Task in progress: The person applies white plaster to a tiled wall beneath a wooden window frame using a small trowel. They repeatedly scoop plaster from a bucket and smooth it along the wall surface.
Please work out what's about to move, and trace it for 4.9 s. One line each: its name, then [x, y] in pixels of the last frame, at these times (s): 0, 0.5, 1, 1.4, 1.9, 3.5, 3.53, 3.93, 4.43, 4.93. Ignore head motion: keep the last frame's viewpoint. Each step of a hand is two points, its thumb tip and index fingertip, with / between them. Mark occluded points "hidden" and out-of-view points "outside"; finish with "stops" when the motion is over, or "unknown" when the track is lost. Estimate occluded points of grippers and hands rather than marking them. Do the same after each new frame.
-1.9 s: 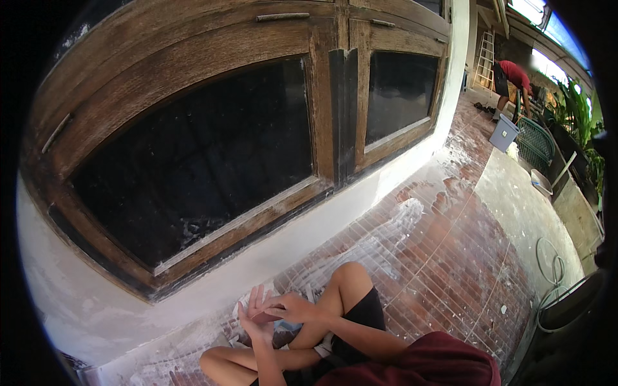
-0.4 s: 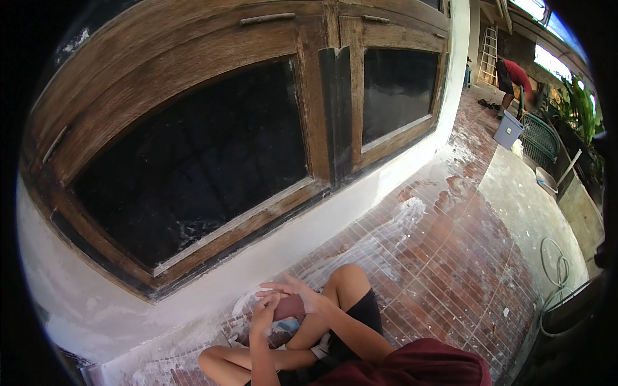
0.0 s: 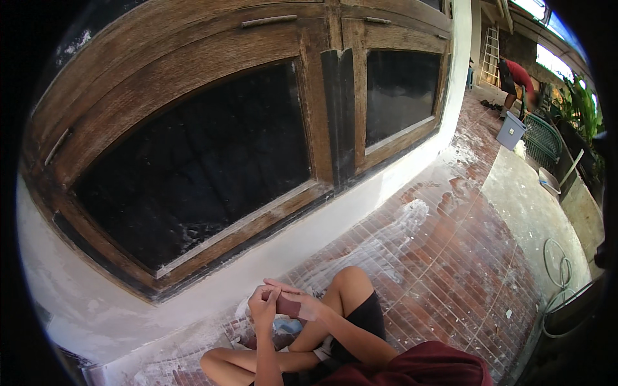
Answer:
reddish-brown sanding block: [286, 304] [277, 283] [283, 293] [330, 239] hidden [261, 316] [259, 318] [162, 333] [170, 302] [155, 303]
left hand: [275, 286]/[274, 288] [274, 279]/[266, 267] [262, 281]/[255, 274] [214, 301]/[207, 294] [182, 317]/[172, 314] [241, 314]/[256, 308] [241, 315]/[256, 308] [158, 332]/[157, 331] [164, 299]/[160, 306] [144, 298]/[140, 304]
right hand: [284, 293]/[267, 283] [277, 273]/[270, 267] [276, 287]/[267, 281] [339, 232]/[331, 229] [362, 181]/[371, 181] [260, 309]/[260, 313] [259, 311]/[259, 315] [275, 305]/[274, 304] [282, 311]/[282, 306] [279, 315]/[277, 312]

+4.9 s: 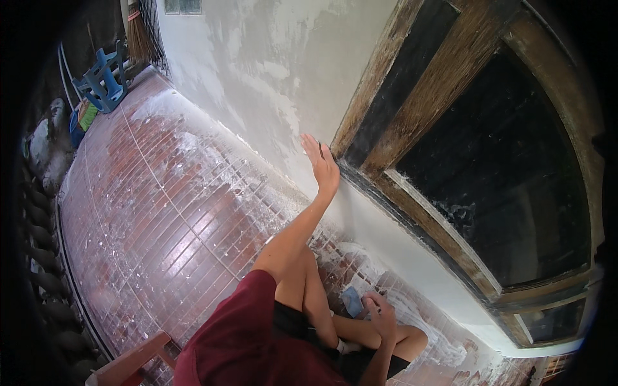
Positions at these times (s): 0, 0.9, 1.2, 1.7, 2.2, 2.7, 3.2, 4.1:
reddish-brown sanding block: [322, 152] [306, 179] [307, 141] [294, 146] [293, 153] [293, 152] [298, 154] [309, 158]
left hand: [322, 139]/[305, 130] [304, 178]/[300, 170] [307, 133]/[290, 131] [283, 133]/[274, 136] [281, 144]/[280, 149] [280, 140]/[275, 145] unknown
right hand: [372, 301]/[372, 294] [382, 295]/[379, 289] [397, 311]/[396, 306] [408, 338]/[409, 332] [421, 352]/[420, 347] [416, 351]/[418, 346] [424, 350]/[423, 345] [409, 335]/[407, 332]

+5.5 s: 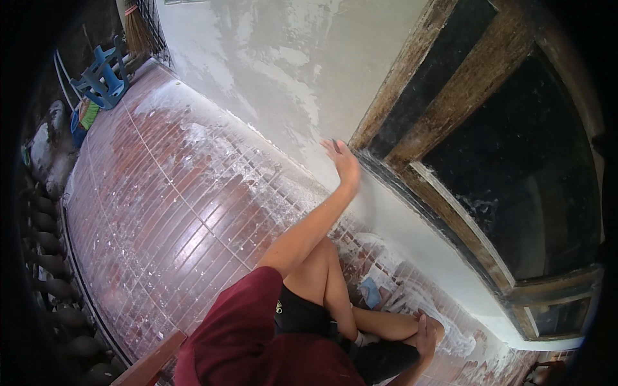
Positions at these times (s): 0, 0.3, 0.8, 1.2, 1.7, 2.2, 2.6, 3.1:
reddish-brown sanding block: [337, 148] [307, 147] [306, 139] [325, 145] [306, 149] [329, 173] [396, 241] [397, 295]
left hand: [337, 143]/[324, 143] [297, 140]/[299, 142] [309, 131]/[299, 128] [326, 141]/[314, 137] [296, 139]/[294, 139] [328, 164]/[334, 171] [395, 233]/[399, 232] [399, 297]/[403, 286]
right hand: [425, 316]/[420, 312] [436, 328]/[431, 324] [429, 325]/[425, 321] [423, 317]/[422, 311] [426, 330]/[426, 325] [422, 330]/[425, 324] [417, 303]/[419, 294] [404, 302]/[402, 290]

